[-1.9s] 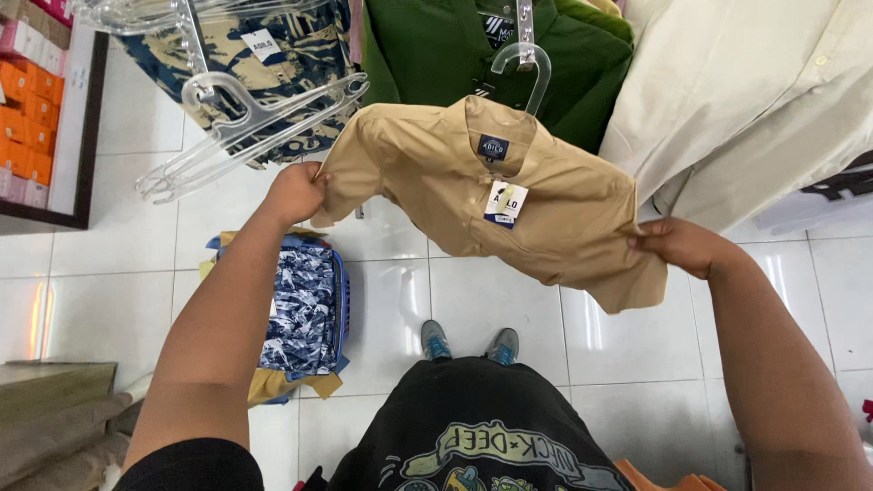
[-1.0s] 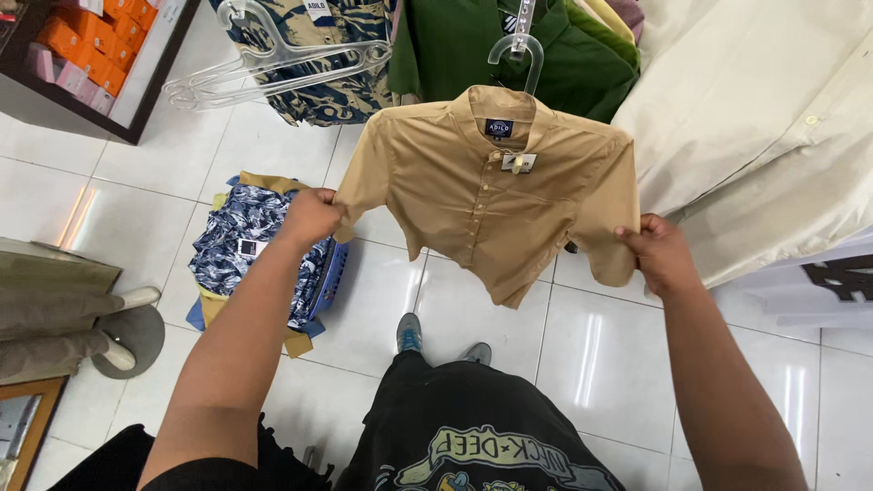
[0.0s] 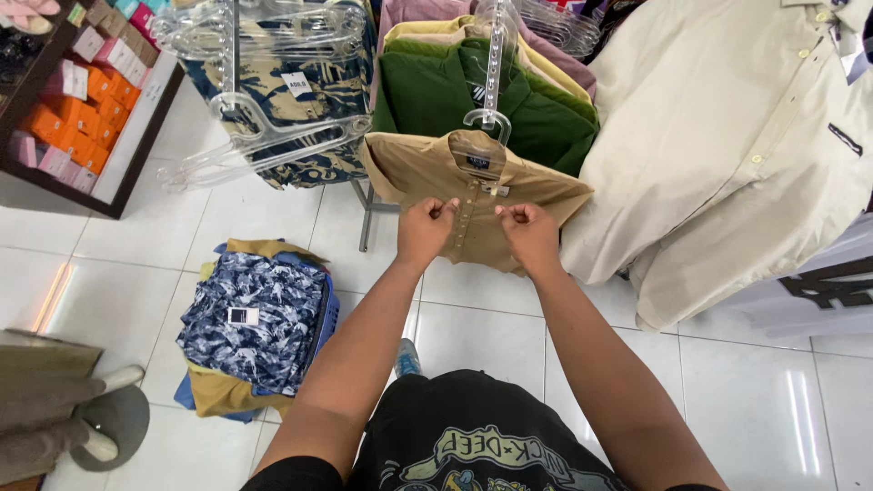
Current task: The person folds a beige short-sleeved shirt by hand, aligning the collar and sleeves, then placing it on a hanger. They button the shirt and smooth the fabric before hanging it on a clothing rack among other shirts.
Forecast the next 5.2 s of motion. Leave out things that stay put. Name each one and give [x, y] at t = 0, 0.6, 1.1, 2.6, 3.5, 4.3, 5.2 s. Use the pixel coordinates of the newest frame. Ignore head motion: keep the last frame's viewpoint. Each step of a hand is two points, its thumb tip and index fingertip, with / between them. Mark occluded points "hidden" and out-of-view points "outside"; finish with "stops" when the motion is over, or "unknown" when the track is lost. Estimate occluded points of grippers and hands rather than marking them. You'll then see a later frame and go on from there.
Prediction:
beige short-sleeved shirt on a clear hanger: [475, 198] [478, 195] [475, 196] [477, 204] [472, 167] [494, 153] [490, 154]
left hand: [452, 205]/[449, 216] [456, 159]/[443, 174] [443, 159]/[436, 179] [430, 142]/[434, 133] [479, 64]/[481, 60] outside [510, 20]/outside
right hand: [502, 212]/[505, 214] [509, 181]/[518, 197] [518, 173]/[525, 198] [551, 180]/[552, 160] [517, 67]/[515, 69] [510, 58]/[513, 47] [519, 21]/outside

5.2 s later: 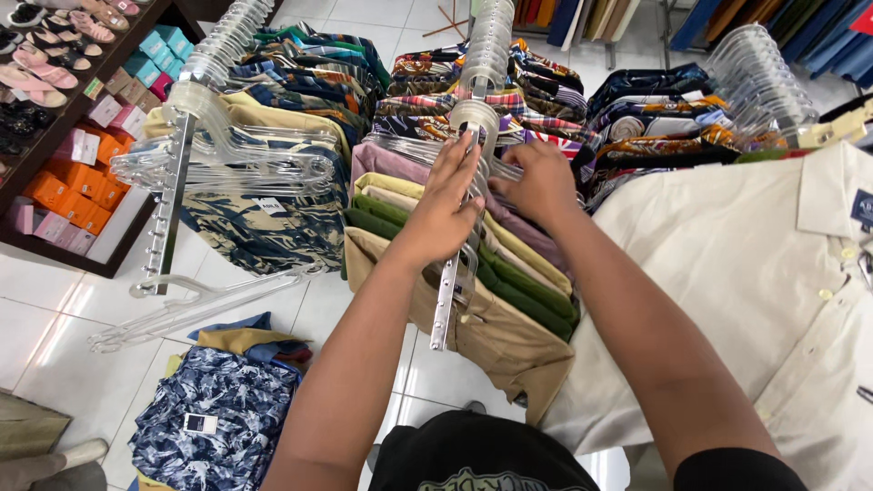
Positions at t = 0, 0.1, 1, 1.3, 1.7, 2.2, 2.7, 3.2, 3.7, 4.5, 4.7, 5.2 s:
clear plastic hanger: [491, 164] [490, 160] [497, 160] [533, 174] [591, 232] [674, 415] [514, 376] [442, 350] [436, 363] [417, 374] [430, 369] [447, 359]
left hand: [480, 204]/[478, 150] [479, 204]/[479, 149] [478, 205]/[481, 152] [482, 204]/[485, 152] [489, 213]/[485, 161] [467, 259]/[478, 225] [426, 334]/[454, 302] [412, 338]/[420, 330] [418, 328]/[423, 315] [466, 345]/[468, 341] [544, 405]/[541, 398] [730, 310]/[734, 302]
right hand: [498, 183]/[507, 162] [495, 180]/[502, 162] [510, 160]/[515, 155] [548, 170]/[552, 164] [613, 230]/[617, 225] [710, 401]/[716, 401] [547, 386]/[552, 375] [471, 346]/[476, 331] [467, 350]/[468, 342] [513, 403]/[517, 387] [561, 419]/[570, 408] [870, 379]/[862, 377]

